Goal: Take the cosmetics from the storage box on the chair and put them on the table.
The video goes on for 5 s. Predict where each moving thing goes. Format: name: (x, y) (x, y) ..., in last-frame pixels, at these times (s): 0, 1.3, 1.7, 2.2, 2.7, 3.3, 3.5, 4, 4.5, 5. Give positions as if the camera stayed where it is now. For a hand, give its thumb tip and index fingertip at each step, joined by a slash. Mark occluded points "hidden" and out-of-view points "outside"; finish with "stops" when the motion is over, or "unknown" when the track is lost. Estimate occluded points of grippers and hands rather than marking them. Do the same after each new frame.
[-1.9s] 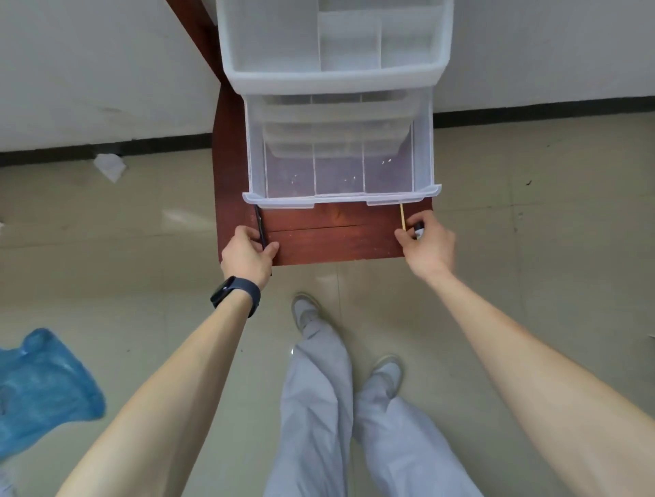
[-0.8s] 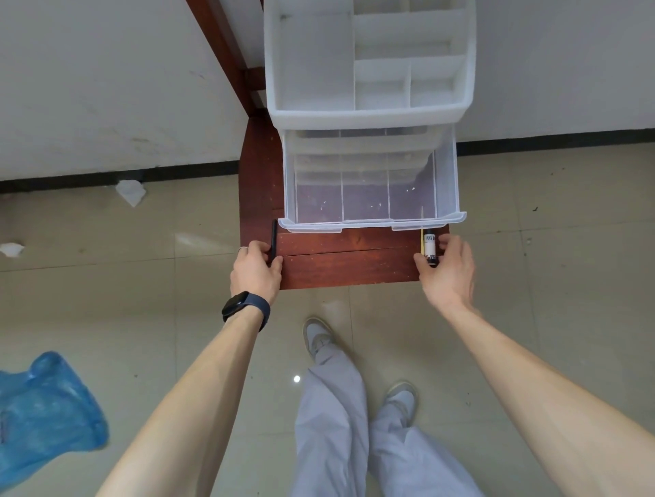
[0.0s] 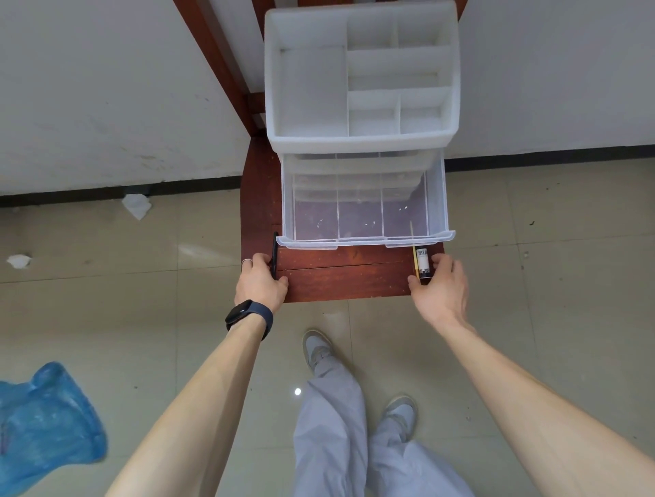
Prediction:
black makeup pencil: (274, 257) (263, 256) (263, 256) (263, 256) (263, 256) (263, 256) (263, 256) (281, 240) (352, 252) (359, 253)
black and white lip gloss tube: (423, 262) (423, 262) (423, 262) (423, 262) (423, 262) (423, 262) (423, 262) (423, 262) (422, 257) (434, 271)
clear plastic drawer: (362, 202) (362, 202) (369, 191) (369, 183) (363, 170) (355, 185) stops
left hand: (284, 276)/(269, 260) (304, 182)/(315, 116) (309, 183)/(314, 118) (289, 197)/(309, 138) (276, 168)/(307, 142) (265, 217)/(269, 182) (267, 257)/(257, 244) (287, 256)/(288, 252) (358, 261)/(353, 255) (359, 261)/(354, 257)
right hand: (413, 278)/(433, 263) (372, 256)/(382, 254) (366, 230)/(378, 221) (383, 190)/(376, 189) (396, 154)/(380, 156) (333, 239)/(335, 233) (320, 274)/(320, 242) (332, 272)/(333, 251) (424, 259)/(439, 254) (440, 267)/(437, 262)

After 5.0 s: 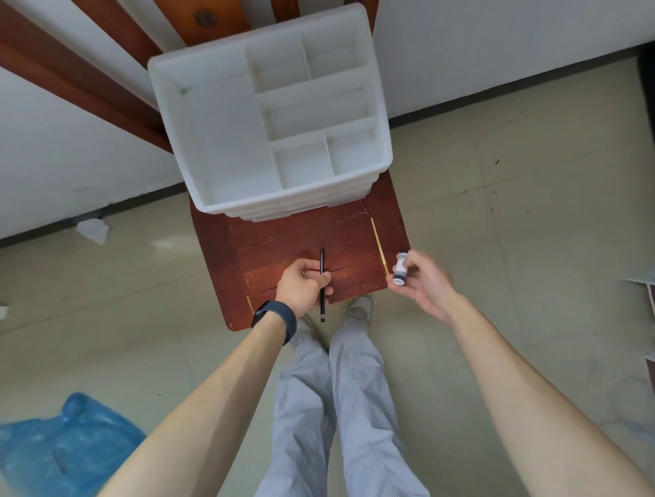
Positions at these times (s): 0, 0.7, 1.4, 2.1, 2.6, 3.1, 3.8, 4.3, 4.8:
black makeup pencil: (322, 285) (305, 292) (299, 333) hidden hidden hidden hidden hidden hidden
thin yellow makeup brush: (380, 246) (380, 244) (415, 304) hidden hidden hidden hidden outside outside
black and white lip gloss tube: (400, 267) (412, 285) (428, 309) hidden hidden hidden hidden outside outside
left hand: (327, 274)/(322, 270) (312, 282)/(311, 276) (309, 302)/(311, 290) unknown
right hand: (405, 265)/(401, 260) (382, 258)/(391, 253) (410, 313)/(404, 316) unknown

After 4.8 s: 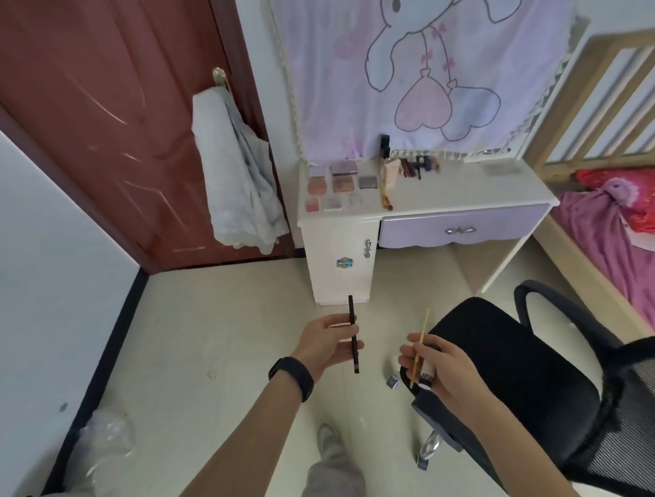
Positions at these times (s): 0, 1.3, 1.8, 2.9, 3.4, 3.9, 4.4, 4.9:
black makeup pencil: (353, 334) (401, 167) (414, 163) (438, 166) (451, 167) (443, 162) stops
thin yellow makeup brush: (420, 348) (421, 185) (443, 182) (444, 169) stops
black and white lip gloss tube: (427, 376) (418, 190) hidden hidden hidden (454, 167) (460, 171) (452, 168)
left hand: (358, 329)/(358, 321) (405, 160)/(406, 162) (416, 156)/(418, 159) (439, 160)/(437, 161) (447, 159)/(444, 163) (431, 180)/(421, 168) (431, 181)/(420, 173) (433, 179)/(423, 167)
right hand: (417, 349)/(407, 342) (416, 166)/(413, 171) (439, 168)/(437, 172) (451, 161)/(449, 162) (454, 167)/(452, 167) (449, 162)/(446, 166) (458, 169)/(455, 164) (445, 166)/(449, 161)

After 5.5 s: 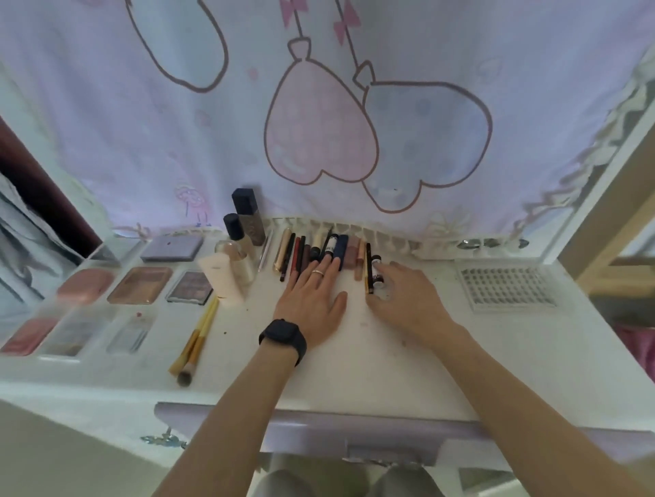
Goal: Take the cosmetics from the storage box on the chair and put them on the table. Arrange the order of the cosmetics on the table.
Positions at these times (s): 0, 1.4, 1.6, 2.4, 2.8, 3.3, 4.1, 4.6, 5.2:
false eyelash tray: (507, 287) (507, 287) (507, 287) (514, 287) (510, 323) (508, 314) (511, 315) (506, 323) (489, 317)
clear plastic eyelash case lid: (507, 287) (507, 287) (507, 287) (513, 287) (508, 322) (506, 313) (509, 311) (503, 319) (484, 311)
left hand: (342, 288)/(334, 253) (348, 303)/(350, 266) (389, 340)/(391, 301) (505, 315)/(501, 276) (509, 355)/(501, 323) (484, 322)/(479, 298) (475, 320)/(484, 307) (496, 351)/(485, 314) (505, 316)/(502, 289)
right hand: (372, 292)/(373, 272) (423, 336)/(413, 305) (469, 395)/(458, 367) (589, 377)/(573, 359) (581, 370)/(589, 344) (523, 326)/(556, 298) (507, 319)/(524, 296) (531, 347)/(525, 309) (512, 333)/(519, 286)

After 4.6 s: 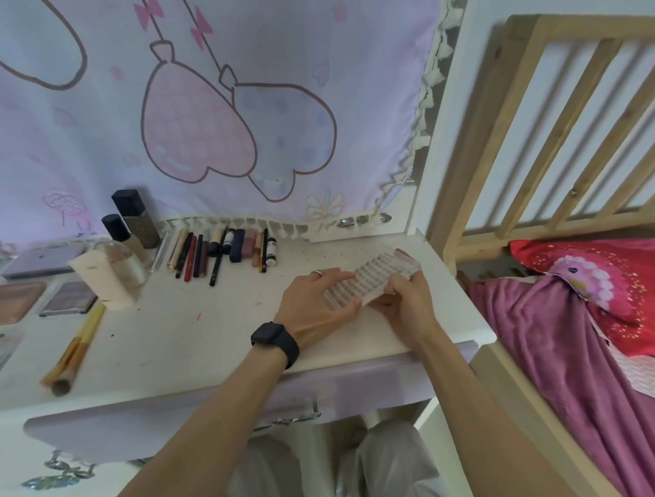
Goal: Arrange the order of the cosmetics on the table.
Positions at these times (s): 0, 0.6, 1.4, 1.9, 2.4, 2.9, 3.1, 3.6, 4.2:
false eyelash tray: (370, 279) (358, 276) (365, 289) (367, 281) (386, 277) (389, 273) (390, 273) (391, 270) (385, 271)
clear plastic eyelash case lid: (370, 278) (357, 273) (359, 268) (351, 222) (387, 219) (376, 219) stops
left hand: (359, 300)/(355, 275) (363, 271)/(364, 252) (376, 276)/(374, 262) (348, 220)/(347, 229) (363, 214)/(381, 205) (374, 266)/(354, 239) (389, 295)/(366, 256) (384, 288)/(363, 254) (247, 309)/(238, 278)
right hand: (385, 293)/(382, 265) (374, 285)/(377, 248) (378, 282)/(382, 251) (377, 288)/(392, 258) (419, 295)/(426, 272) (423, 288)/(433, 270) (428, 288)/(433, 273) (439, 285)/(435, 273) (356, 322)/(352, 303)

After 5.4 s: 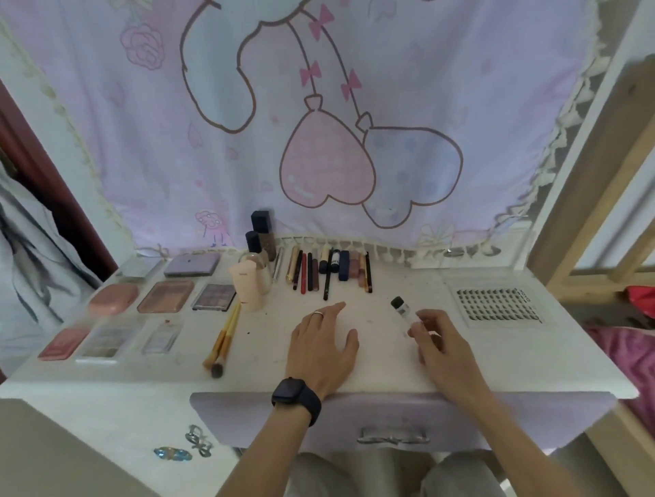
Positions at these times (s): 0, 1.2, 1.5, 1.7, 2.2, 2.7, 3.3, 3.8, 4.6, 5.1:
black and white lip gloss tube: (405, 312) (392, 311) (380, 309) (390, 316) (385, 323) (385, 321) (387, 321) (379, 315) (369, 295) (448, 307)
lip gloss cap with applicator wand: hidden hidden hidden hidden hidden hidden hidden (410, 319) (427, 304) (508, 324)
left hand: (353, 327)/(342, 298) (402, 308)/(402, 321) (390, 306)/(392, 313) (402, 316)/(405, 305) (388, 302)/(383, 327) (386, 305)/(383, 319) (386, 305)/(384, 319) (376, 298)/(379, 313) (365, 293)/(374, 293) (459, 305)/(461, 302)
right hand: (415, 321)/(413, 315) (420, 313)/(403, 338) (428, 299)/(403, 322) (415, 292)/(413, 329) (407, 321)/(408, 331) (406, 321)/(406, 311) (412, 310)/(404, 328) (413, 324)/(403, 306) (431, 313)/(427, 303) (504, 331)/(507, 325)

